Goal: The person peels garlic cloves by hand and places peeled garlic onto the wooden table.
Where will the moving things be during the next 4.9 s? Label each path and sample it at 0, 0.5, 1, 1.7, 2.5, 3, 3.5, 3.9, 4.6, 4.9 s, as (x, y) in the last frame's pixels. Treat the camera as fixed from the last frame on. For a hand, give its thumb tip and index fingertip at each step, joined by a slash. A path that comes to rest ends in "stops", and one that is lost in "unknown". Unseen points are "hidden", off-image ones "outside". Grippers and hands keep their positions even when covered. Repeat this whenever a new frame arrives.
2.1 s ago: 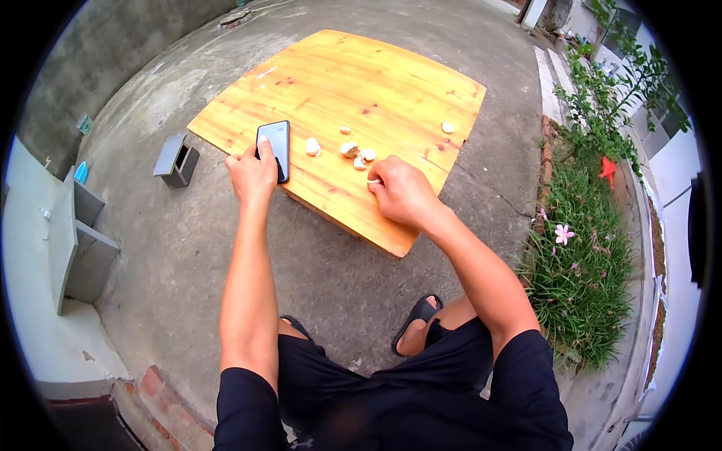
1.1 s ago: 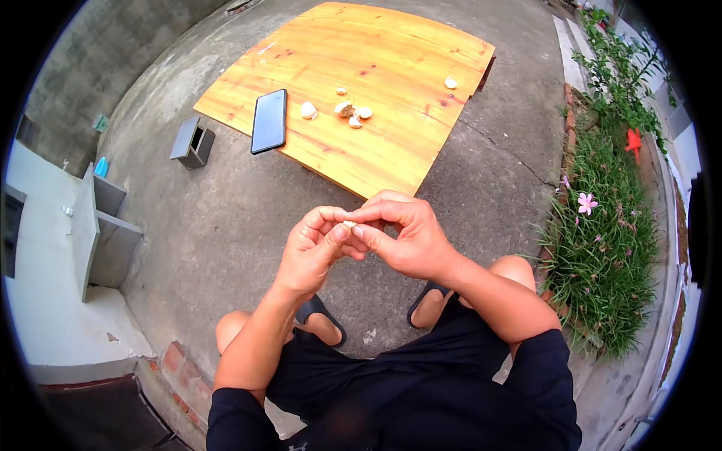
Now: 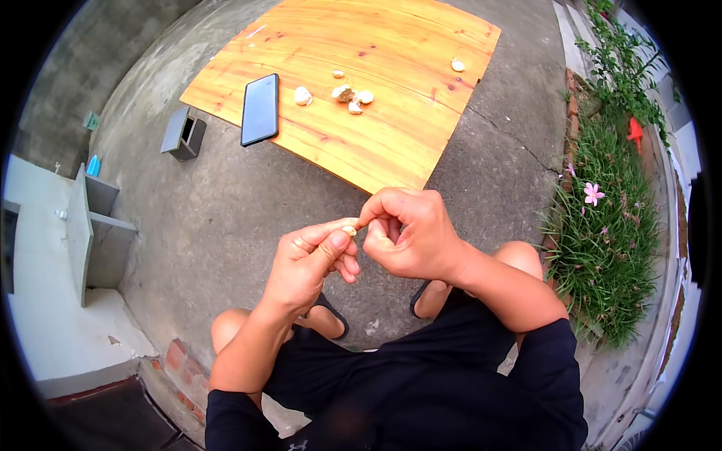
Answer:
left hand: (347, 237)/(360, 225) (340, 227)/(348, 205) (348, 226)/(360, 207) (343, 233)/(359, 209) (341, 231)/(349, 207) (341, 234)/(351, 211) (339, 233)/(348, 211) (342, 234)/(349, 214) (332, 228)/(342, 207) (338, 230)/(344, 209)
right hand: (372, 230)/(376, 223) (358, 225)/(352, 222) (366, 224)/(369, 221) (364, 230)/(372, 228) (369, 235)/(365, 226) (370, 231)/(376, 224) (369, 243)/(363, 230) (367, 245)/(366, 234) (368, 231)/(364, 222) (367, 235)/(363, 228)

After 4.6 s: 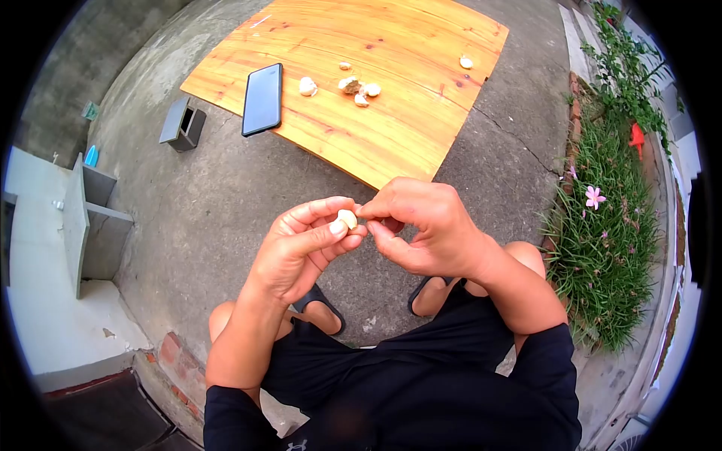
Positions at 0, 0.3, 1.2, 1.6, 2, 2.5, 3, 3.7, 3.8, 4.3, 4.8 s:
garlic clove: (347, 219) (352, 221) (347, 225) (350, 222) (353, 227) (348, 224) (357, 224) (359, 229) (360, 229) (363, 222) (364, 221)
left hand: (337, 223)/(348, 201) (343, 225)/(350, 204) (339, 228)/(351, 210) (343, 230)/(348, 206) (346, 236)/(347, 210) (338, 224)/(347, 212) (350, 226)/(360, 218) (353, 235)/(358, 223) (354, 234)/(358, 223) (360, 226)/(365, 220) (359, 230)/(364, 212)
right hand: (376, 227)/(372, 218) (375, 231)/(370, 224) (377, 225)/(385, 220) (374, 229)/(372, 222) (369, 236)/(375, 229) (394, 228)/(398, 224) (379, 222)/(373, 216) (366, 219)/(364, 222) (366, 220)/(366, 221) (369, 209)/(366, 213) (370, 206)/(367, 211)

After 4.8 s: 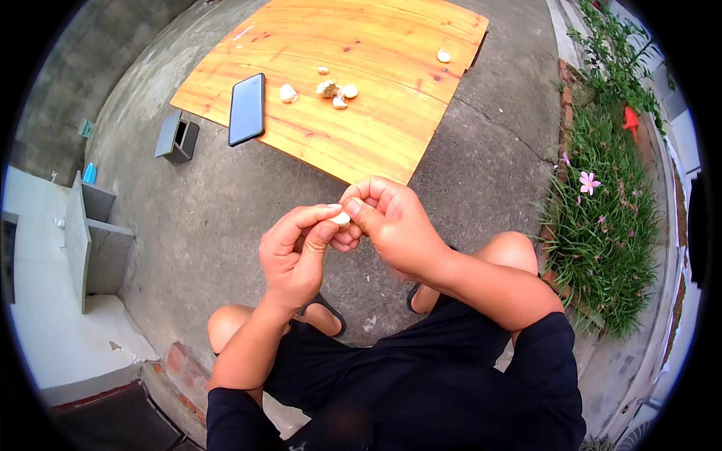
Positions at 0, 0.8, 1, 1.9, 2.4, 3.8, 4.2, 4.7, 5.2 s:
garlic clove: (340, 219) (329, 216) (329, 215) (332, 217) (326, 215) stops
left hand: (334, 228)/(338, 210) (332, 226)/(329, 203) (332, 227)/(332, 205) (327, 223)/(331, 203) (319, 222)/(326, 199) (317, 220)/(325, 204) (315, 217)/(327, 201) (315, 217)/(324, 201) (321, 220)/(327, 208)
right hand: (346, 204)/(342, 209) (343, 217)/(337, 212) (344, 216)/(338, 211) (350, 217)/(355, 216) (349, 217)/(350, 208) (352, 215)/(355, 214) (345, 227)/(346, 215) (349, 231)/(353, 223) (348, 229)/(341, 216)

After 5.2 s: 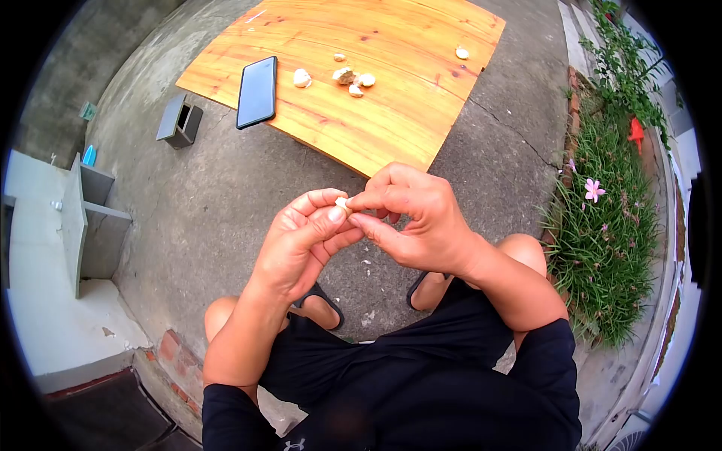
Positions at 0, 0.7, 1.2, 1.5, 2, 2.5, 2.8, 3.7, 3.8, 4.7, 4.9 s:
garlic clove: (342, 204) (344, 208) (346, 207) (348, 210) (350, 213) (350, 213) (355, 215) (339, 204) (332, 200) (345, 204) (351, 207)
left hand: (337, 209)/(343, 198) (338, 208)/(345, 198) (337, 210)/(344, 199) (344, 214)/(346, 199) (343, 215)/(351, 202) (351, 226)/(344, 199) (346, 224)/(346, 209) (330, 205)/(338, 188) (318, 201)/(331, 184) (330, 207)/(342, 186) (342, 207)/(348, 184)
right hand: (365, 221)/(360, 207) (367, 218)/(365, 208) (367, 214)/(369, 205) (365, 216)/(369, 208) (370, 212)/(376, 205) (368, 220)/(363, 208) (369, 216)/(367, 207) (373, 209)/(375, 205) (380, 211)/(383, 208) (387, 200)/(390, 192) (371, 215)/(354, 188)

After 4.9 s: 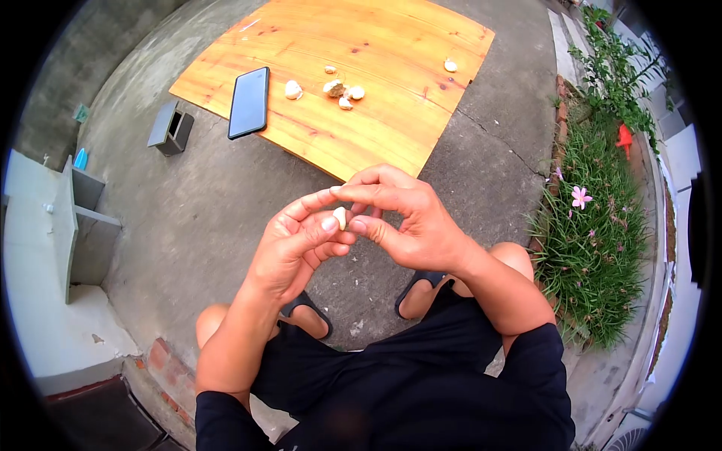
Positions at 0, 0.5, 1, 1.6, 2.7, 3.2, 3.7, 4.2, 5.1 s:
garlic clove: (340, 218) (388, 124) (401, 116) stops
garlic clove: (450, 65) (450, 65) (447, 68) (347, 220) (324, 244) (334, 235) (345, 248) (334, 231) (334, 232)
left hand: (331, 218)/(336, 195) (337, 199)/(336, 186) (335, 201)/(338, 192) (352, 219)/(356, 201) (332, 232)/(353, 239) (343, 240)/(346, 226) (351, 252)/(357, 242) (335, 238)/(349, 223) (335, 232)/(349, 219)
right hand: (359, 226)/(343, 199) (392, 128)/(396, 121) (443, 69)/(447, 66) (365, 227)/(362, 208) (358, 244)/(346, 241) (361, 244)/(354, 238) (361, 254)/(371, 251) (362, 236)/(355, 231) (361, 235)/(357, 230)

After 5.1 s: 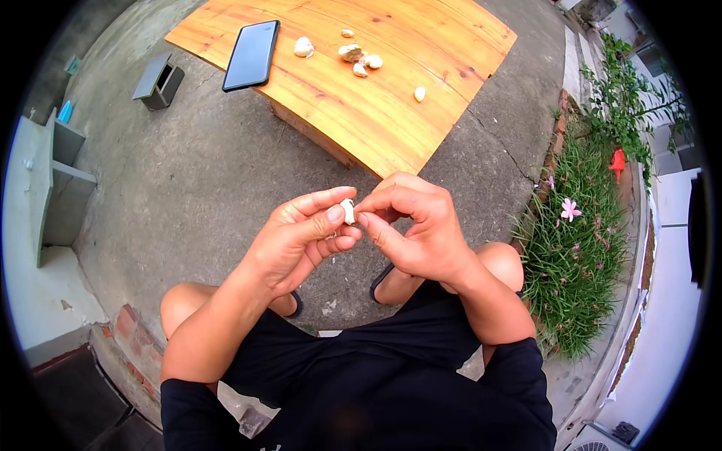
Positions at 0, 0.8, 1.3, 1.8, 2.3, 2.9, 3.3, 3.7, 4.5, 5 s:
garlic clove: (347, 211) (346, 210) (349, 213) (345, 218) (348, 215) (351, 218) (351, 219) (352, 228) (345, 219) (341, 209)
left hand: (336, 208)/(351, 196) (334, 208)/(347, 197) (339, 212)/(347, 198) (339, 213)/(350, 200) (334, 212)/(346, 200) (340, 216)/(355, 203) (340, 215)/(353, 201) (342, 217)/(355, 206) (337, 217)/(350, 196) (332, 209)/(340, 187)
right hand: (368, 216)/(365, 210) (370, 225)/(366, 212) (364, 224)/(368, 216) (378, 220)/(382, 214) (371, 226)/(369, 219) (366, 229)/(375, 223) (365, 228)/(375, 224) (364, 231)/(373, 226) (380, 220)/(388, 214) (370, 227)/(361, 212)

